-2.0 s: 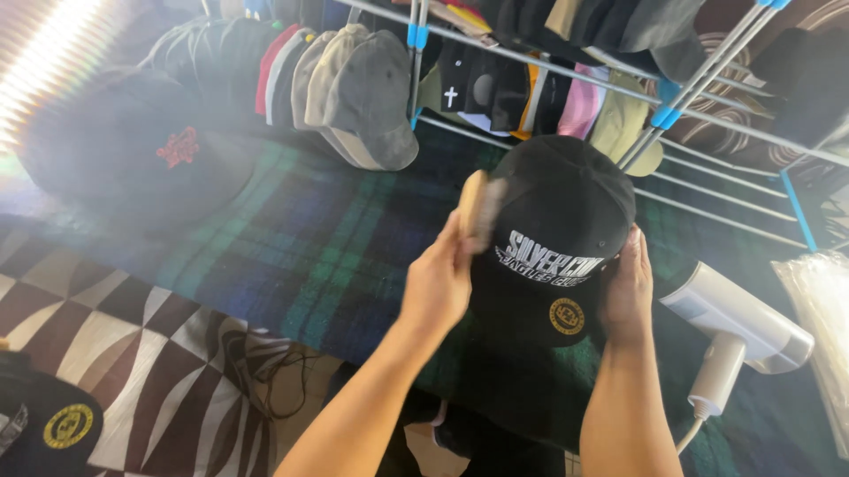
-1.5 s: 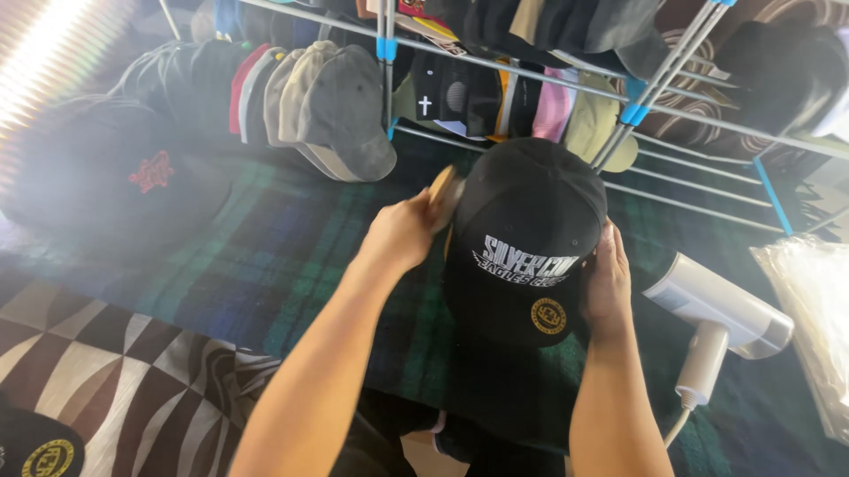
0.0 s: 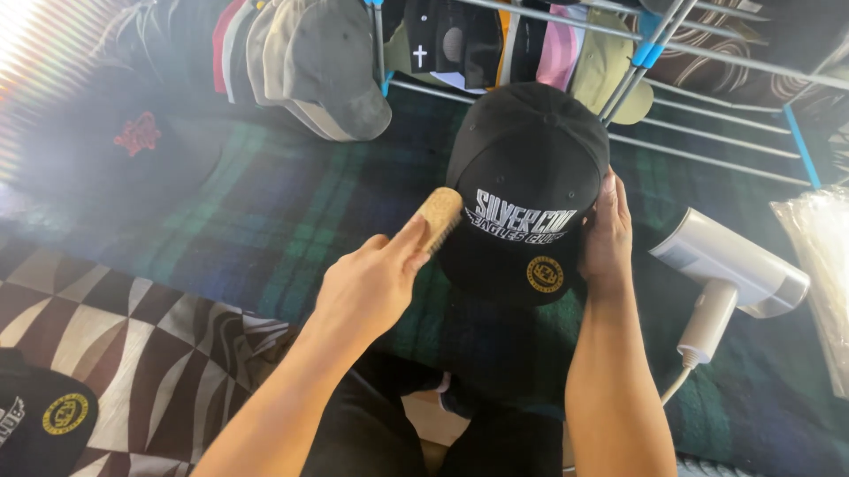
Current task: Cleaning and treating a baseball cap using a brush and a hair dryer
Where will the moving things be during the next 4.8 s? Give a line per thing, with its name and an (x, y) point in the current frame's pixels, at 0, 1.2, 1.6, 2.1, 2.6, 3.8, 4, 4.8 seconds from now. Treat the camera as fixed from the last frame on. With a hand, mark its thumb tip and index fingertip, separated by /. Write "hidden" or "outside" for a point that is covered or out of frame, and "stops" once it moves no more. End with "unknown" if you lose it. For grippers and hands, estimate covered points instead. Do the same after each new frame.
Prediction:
wooden cleaning brush: (432, 223) (451, 283) (534, 282) (545, 255) (579, 270) (630, 194) (632, 211) (622, 200)
left hand: (419, 251)/(415, 215) (455, 314)/(436, 297) (446, 247)/(455, 243) (443, 249)/(448, 243) stops
right hand: (612, 180)/(598, 158) (517, 350)/(508, 307) (568, 331)/(575, 295) (598, 278)/(607, 278) (625, 293)/(629, 275) (634, 240)/(604, 263) (626, 257)/(597, 268) (619, 240)/(592, 252)

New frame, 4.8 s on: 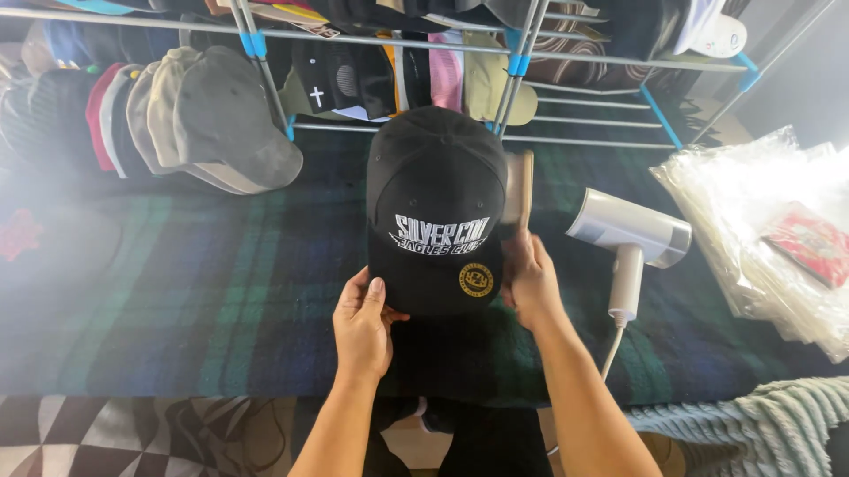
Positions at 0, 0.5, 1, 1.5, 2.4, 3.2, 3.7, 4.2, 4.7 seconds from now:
wooden cleaning brush: (521, 196) (519, 230) (548, 157) (530, 198) (545, 137) (513, 213) (528, 208) (530, 190) (545, 192)
black cap with white lettering and gold sticker: (435, 212) (437, 208) (436, 218) (436, 216) (435, 219) (431, 212) (436, 209) (437, 214) (439, 229)
left hand: (377, 282)/(378, 269) (375, 282)/(376, 269) (375, 282)/(375, 268) (374, 281)/(375, 267) (377, 281)/(378, 267) (375, 276)/(374, 263) (377, 265)/(376, 254) (342, 229)/(380, 211) (373, 254)/(363, 241)
right hand: (528, 232)/(509, 248) (526, 261)/(510, 276) (551, 199)/(542, 199) (539, 221)/(531, 232) (554, 162)/(562, 161) (526, 236)/(514, 248) (537, 243)/(515, 252) (519, 226)/(498, 227) (548, 227)/(533, 233)

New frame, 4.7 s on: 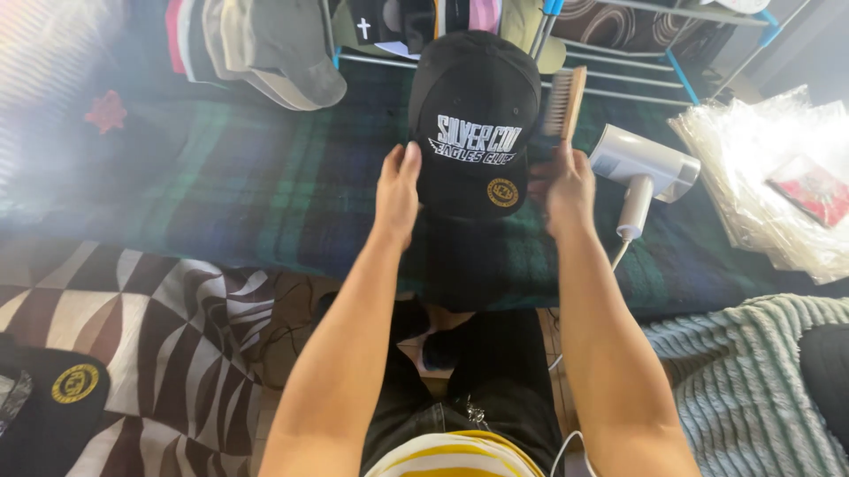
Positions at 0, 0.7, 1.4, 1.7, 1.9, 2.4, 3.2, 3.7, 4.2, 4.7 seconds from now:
wooden cleaning brush: (566, 109) (471, 127) (422, 175) (447, 186) (494, 192) (468, 206) (504, 66) (537, 92) (548, 87) (550, 69)
left hand: (413, 147)/(401, 148) (414, 184)/(414, 166) (342, 183)/(408, 179) (393, 178)/(416, 175) (418, 187)/(420, 175) (413, 185)/(416, 173) (419, 185)/(412, 166) stops
right hand: (567, 140)/(552, 149) (500, 172)/(508, 145) (442, 207)/(449, 206) (472, 219)/(479, 204) (524, 220)/(531, 208) (509, 229)/(510, 219) (541, 116)/(548, 99) (546, 139)/(540, 141) (564, 132)/(550, 138) (565, 108)/(546, 125)

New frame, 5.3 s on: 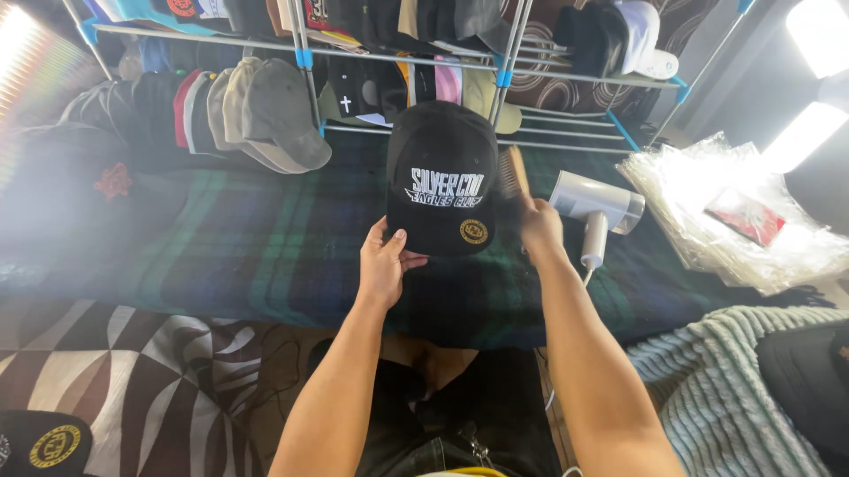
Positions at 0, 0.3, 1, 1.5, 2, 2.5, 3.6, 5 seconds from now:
wooden cleaning brush: (515, 179) (531, 197) (510, 153) (520, 157) (541, 128) (425, 165) (416, 149) (518, 193)
black cap with white lettering and gold sticker: (442, 178) (441, 178) (442, 177) (448, 184) (445, 201) (445, 201) (439, 206) (444, 194)
left hand: (398, 233)/(393, 218) (400, 232)/(395, 218) (384, 175)/(400, 174) (391, 189)/(384, 186) (382, 231)/(376, 223) (383, 243)/(391, 239) (398, 243)/(399, 234) (396, 249)/(377, 220)
right hand: (524, 189)/(516, 207) (541, 221)/(546, 229) (506, 176)/(491, 183) (512, 181)/(499, 190) (540, 172)/(539, 176) (453, 219)/(467, 208) (460, 159)/(461, 149) (518, 224)/(515, 219)

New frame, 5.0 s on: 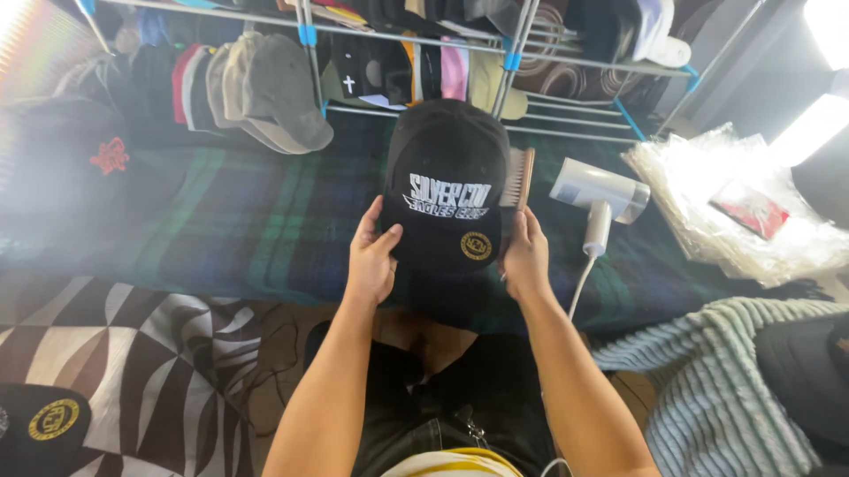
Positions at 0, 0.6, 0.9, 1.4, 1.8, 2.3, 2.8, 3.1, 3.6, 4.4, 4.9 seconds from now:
wooden cleaning brush: (520, 183) (502, 131) (526, 143) (512, 204) (506, 140) (510, 189) (448, 215) (439, 232) (358, 208) (451, 118) (347, 180)
left hand: (397, 237)/(378, 207) (392, 243)/(376, 216) (393, 242)/(376, 215) (391, 242)/(373, 214) (390, 244)/(374, 218) (393, 239)/(375, 211) (394, 240)/(376, 213) (394, 236)/(376, 209) (384, 234)/(381, 217) (433, 145)/(421, 111) (347, 196)/(339, 187)
right hand: (520, 215)/(516, 209) (522, 172)/(521, 154) (542, 183)/(544, 165) (513, 236)/(513, 228) (526, 176)/(521, 160) (511, 211)/(505, 207) (487, 248)/(483, 230) (486, 257)/(478, 233) (396, 219)/(391, 202) (500, 171)/(507, 145) (495, 169)/(504, 141)

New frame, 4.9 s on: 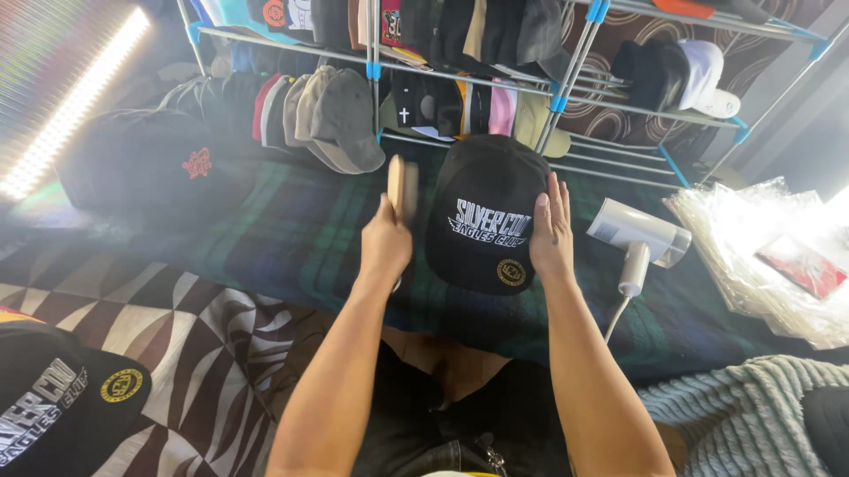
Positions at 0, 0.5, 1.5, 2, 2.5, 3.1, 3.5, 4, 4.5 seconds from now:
wooden cleaning brush: (401, 193) (462, 155) (418, 189) (434, 245) (400, 266) (461, 267) (586, 260) (580, 269) (560, 277)
left hand: (399, 208)/(392, 199) (447, 190)/(440, 161) (424, 222)/(407, 198) (420, 282)/(424, 247) (427, 292)/(399, 284) (428, 262)/(444, 260) (438, 265)/(444, 264) (438, 263)/(445, 265) (428, 259)/(445, 260)
right hand: (545, 195)/(555, 169) (540, 189)/(548, 168) (539, 190)/(549, 167) (540, 190)/(549, 168) (458, 328)/(462, 287) (494, 286)/(492, 266) (612, 291)/(610, 273) (611, 298)/(611, 282) (585, 304)/(583, 288)

